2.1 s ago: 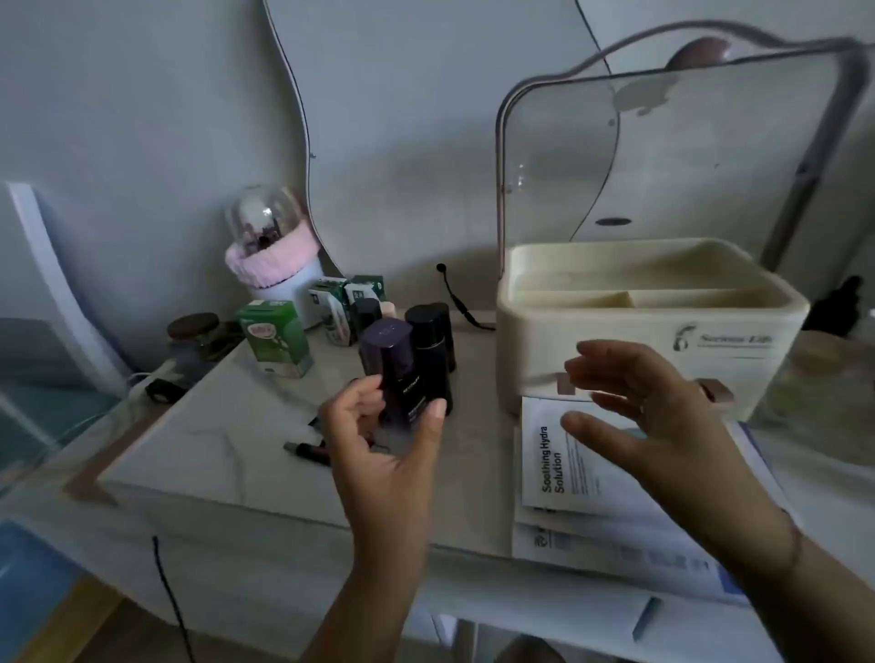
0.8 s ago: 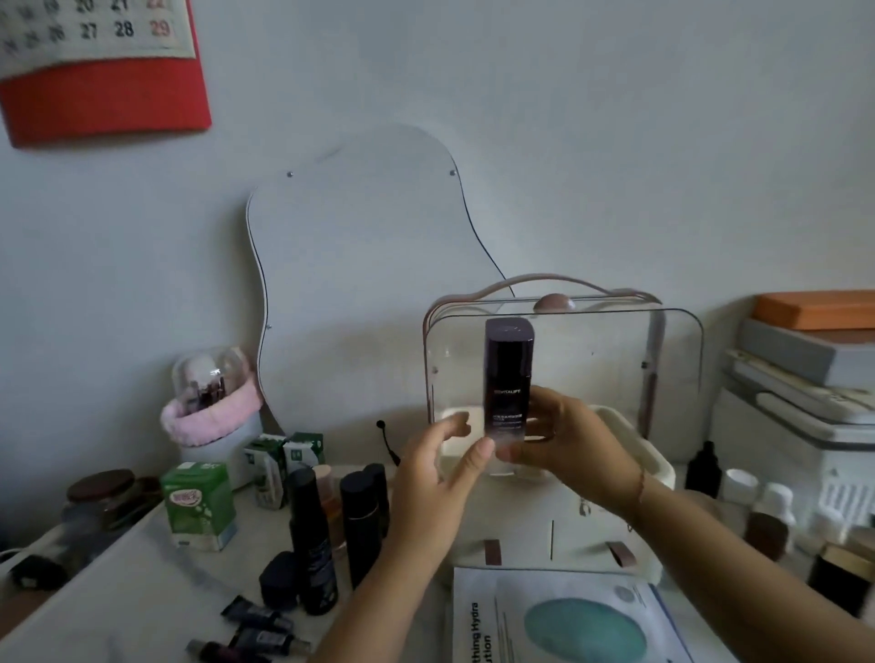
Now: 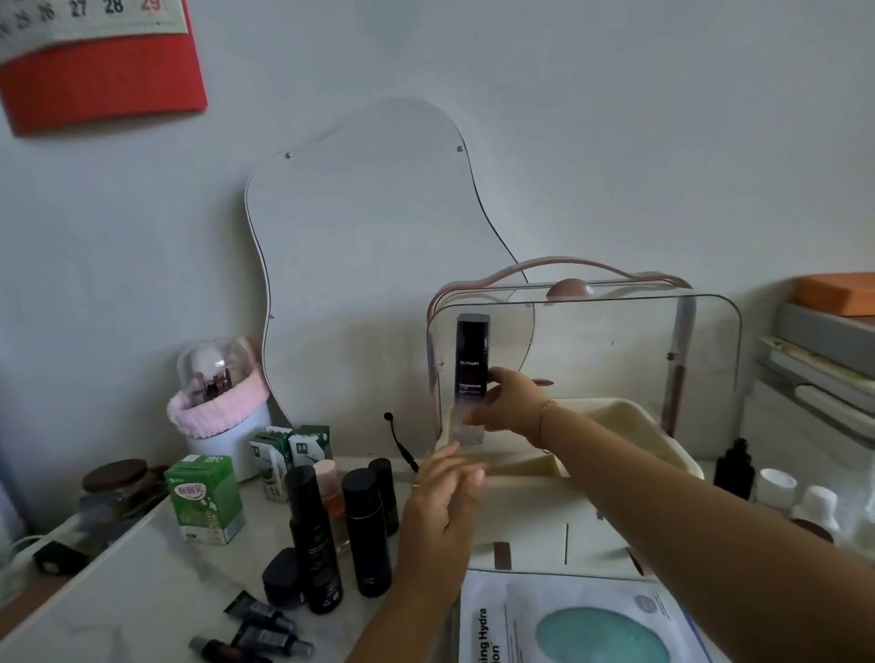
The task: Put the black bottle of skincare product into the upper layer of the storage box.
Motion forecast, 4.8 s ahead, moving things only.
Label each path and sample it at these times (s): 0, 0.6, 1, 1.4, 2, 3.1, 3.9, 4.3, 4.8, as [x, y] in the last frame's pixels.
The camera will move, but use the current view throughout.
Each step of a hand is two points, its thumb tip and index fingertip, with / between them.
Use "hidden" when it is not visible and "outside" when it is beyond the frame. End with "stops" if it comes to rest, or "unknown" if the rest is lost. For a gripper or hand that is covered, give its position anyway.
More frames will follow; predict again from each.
slim black spray bottle: [313, 540] [313, 540] [304, 550] [311, 541] [500, 388] [498, 378] stops
wide black cylindrical bottle: [366, 532] [366, 532] [366, 532] [366, 532] [366, 532] [366, 532] [443, 502] [543, 387] [527, 385]
left hand: [477, 468]/[491, 462] [343, 501]/[320, 484] [331, 525]/[302, 502] [352, 527]/[338, 490] [484, 499]/[478, 460] [378, 501]/[353, 477] [455, 496]/[441, 449] [500, 476]/[500, 453] [495, 487]/[500, 463]
right hand: [465, 423]/[471, 387] [480, 408]/[495, 379] [436, 531]/[437, 516] [366, 598]/[374, 528] [503, 430]/[502, 384] [498, 419]/[513, 388] [444, 537]/[446, 475] [527, 412]/[539, 376] [515, 401]/[532, 382]

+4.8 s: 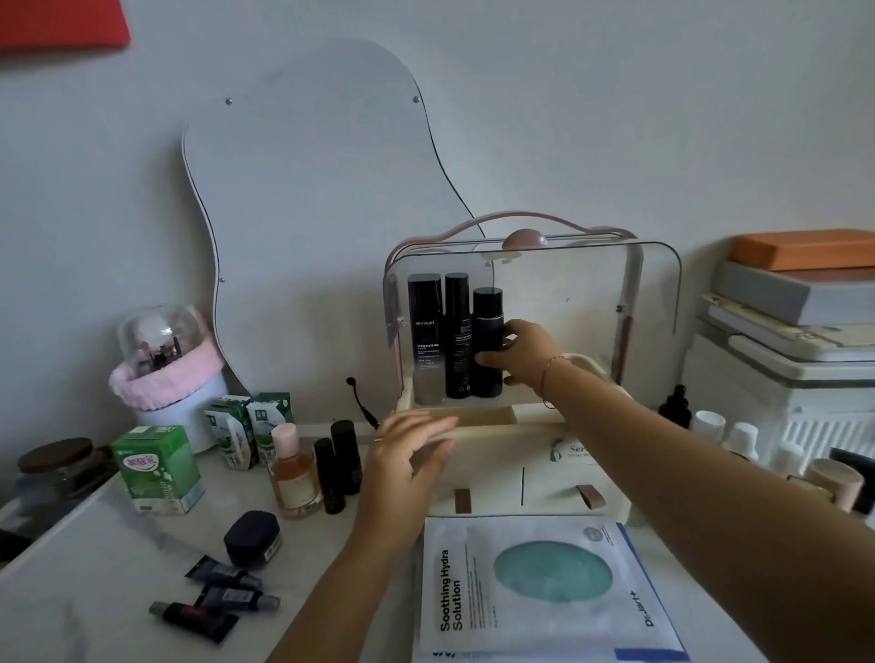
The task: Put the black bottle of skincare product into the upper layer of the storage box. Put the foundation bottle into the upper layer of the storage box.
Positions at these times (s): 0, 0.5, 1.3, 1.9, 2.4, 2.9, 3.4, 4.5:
foundation bottle with black and gold cap: [807, 495] [807, 495] [798, 533] [542, 320] [521, 344] [517, 342] stops
foundation bottle with beige cap: [831, 485] [831, 485] [831, 485] [831, 485] [831, 485] [831, 485] [819, 514] [561, 349]
left hand: [455, 437]/[459, 414] [448, 440]/[456, 413] [452, 439]/[455, 419] [455, 446]/[462, 421] [454, 444]/[456, 419] [454, 444]/[456, 418] [500, 459]/[496, 411] [507, 492]/[511, 413]
right hand: [475, 358]/[492, 341] [490, 361]/[516, 328] [752, 558]/[789, 562] [528, 345]/[539, 348] [524, 351]/[539, 365] [535, 362]/[538, 375] [790, 520]/[838, 506] [544, 367]/[555, 339]

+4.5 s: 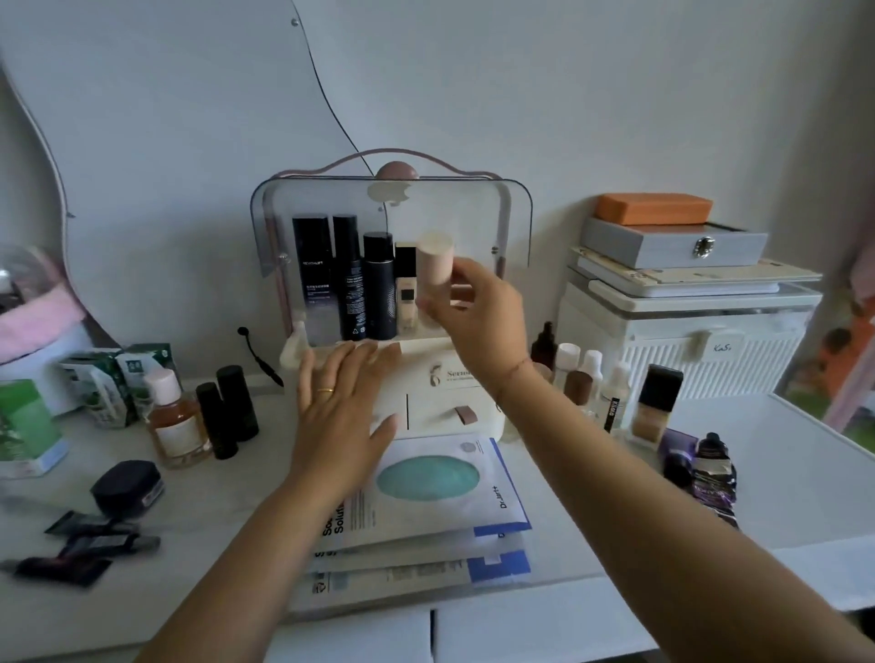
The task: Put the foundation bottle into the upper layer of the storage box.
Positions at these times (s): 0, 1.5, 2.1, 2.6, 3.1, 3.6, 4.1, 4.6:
square foundation bottle with black cap: [655, 405] [655, 405] [638, 319] [431, 296] [427, 301] [444, 296] [454, 293] [456, 289]
left hand: [392, 417]/[393, 343] [389, 413]/[390, 346] [391, 416]/[392, 346] [392, 419]/[393, 345] [431, 330]/[410, 301] [456, 338]/[458, 307] [431, 334]/[421, 326] [419, 328]/[412, 332]
right hand: [417, 295]/[430, 271] [644, 394]/[690, 365] [617, 325]/[635, 298] [422, 303]/[431, 290] [440, 306]/[451, 279] [446, 320]/[451, 311] [458, 318]/[443, 318] [444, 321]/[451, 341]

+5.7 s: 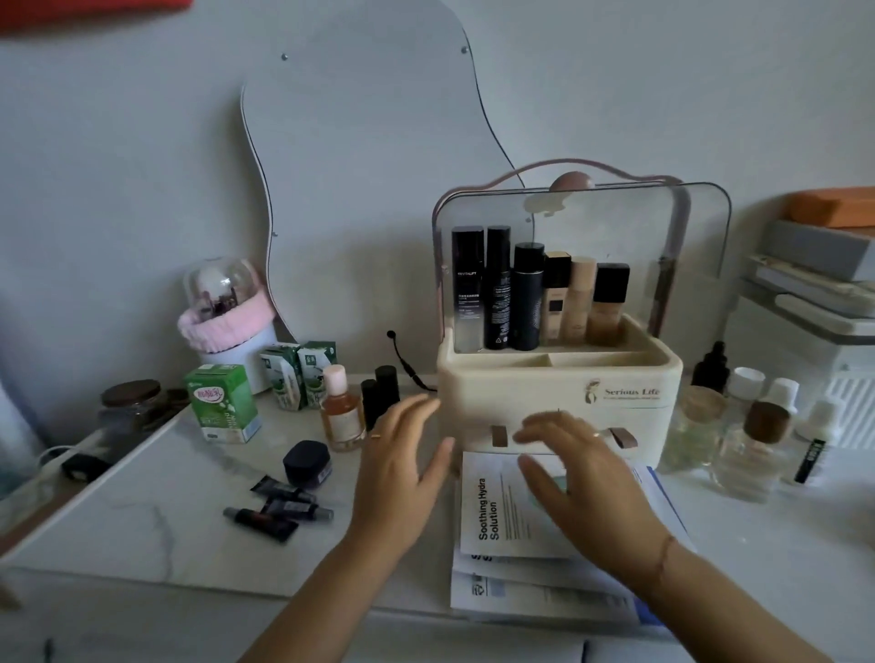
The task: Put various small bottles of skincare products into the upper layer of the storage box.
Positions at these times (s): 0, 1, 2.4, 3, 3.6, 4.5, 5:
amber bottle with pink cap: [342, 409] [318, 364] [472, 304] [486, 317] stops
ribbed glass bottle with brown cap: [752, 452] [752, 452] [752, 452] [752, 452] [752, 452] [754, 447] [620, 310]
left hand: [452, 435]/[437, 393] [343, 376]/[328, 341] [464, 375]/[459, 348] [464, 375]/[462, 349] [489, 381]/[485, 352] [520, 380]/[519, 358] [519, 382]/[522, 356]
right hand: [521, 456]/[512, 437] [495, 482]/[489, 445] [455, 324]/[472, 318] [463, 341]/[489, 328] [544, 339]/[559, 310] [719, 456]/[748, 453] [585, 350]/[605, 298]

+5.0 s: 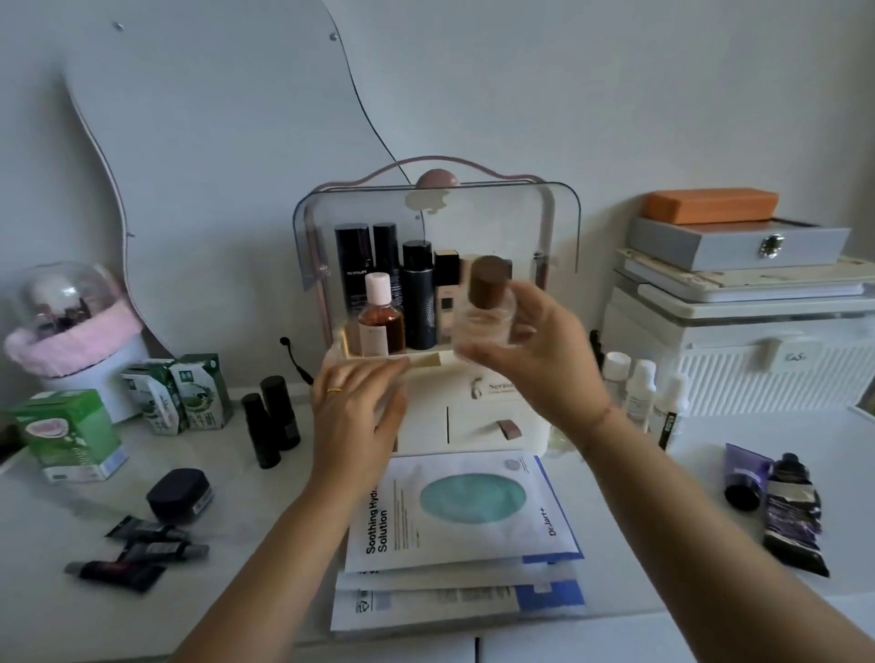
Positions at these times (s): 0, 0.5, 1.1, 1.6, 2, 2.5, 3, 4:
ribbed glass bottle with brown cap: [484, 308] [427, 316] stops
glass bottle with round wooden cap: [573, 402] [573, 402] [573, 402] [587, 410] [508, 296] [466, 315] stops
small white bottle with black label: [669, 411] [669, 411] [669, 411] [669, 411] [669, 411] [669, 411] [669, 411] [506, 290]
right hand: [457, 348]/[477, 295] [413, 343]/[432, 329] [574, 408]/[606, 380] [565, 424]/[592, 400] [478, 325]/[505, 284] [455, 326]/[473, 310] [637, 366]/[675, 348] [506, 299]/[517, 284]

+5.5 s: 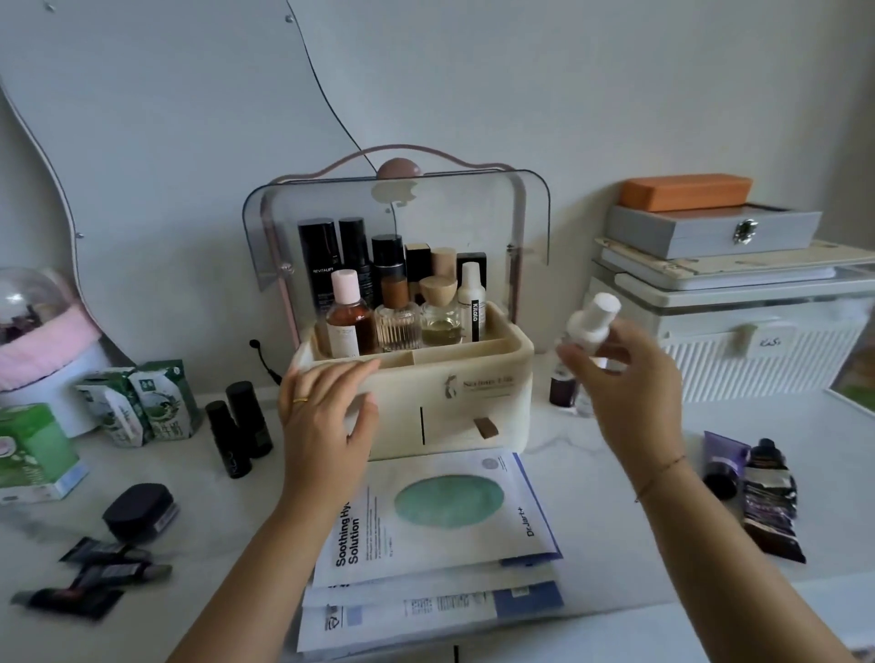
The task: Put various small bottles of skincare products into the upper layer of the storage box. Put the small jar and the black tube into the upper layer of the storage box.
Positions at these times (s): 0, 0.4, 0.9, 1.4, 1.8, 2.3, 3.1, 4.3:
small white bottle with white cap: [588, 332] [484, 283] [476, 286] [494, 298] stops
small dark jar: [141, 513] [141, 513] [141, 513] [141, 513] [141, 513] [141, 513] [136, 512] [378, 333]
left hand: [369, 390]/[375, 359] [366, 392]/[378, 356] [365, 390]/[377, 357] [362, 392]/[375, 357] [365, 391]/[376, 356] [347, 412]/[340, 365] [156, 516]/[127, 474] [381, 346]/[382, 312]
right hand: [559, 343]/[576, 326] [471, 301]/[489, 268] [474, 305]/[474, 239] [486, 295]/[504, 273] [484, 299]/[488, 265] [434, 383]/[443, 348] [375, 519]/[373, 492] [376, 354]/[368, 315]

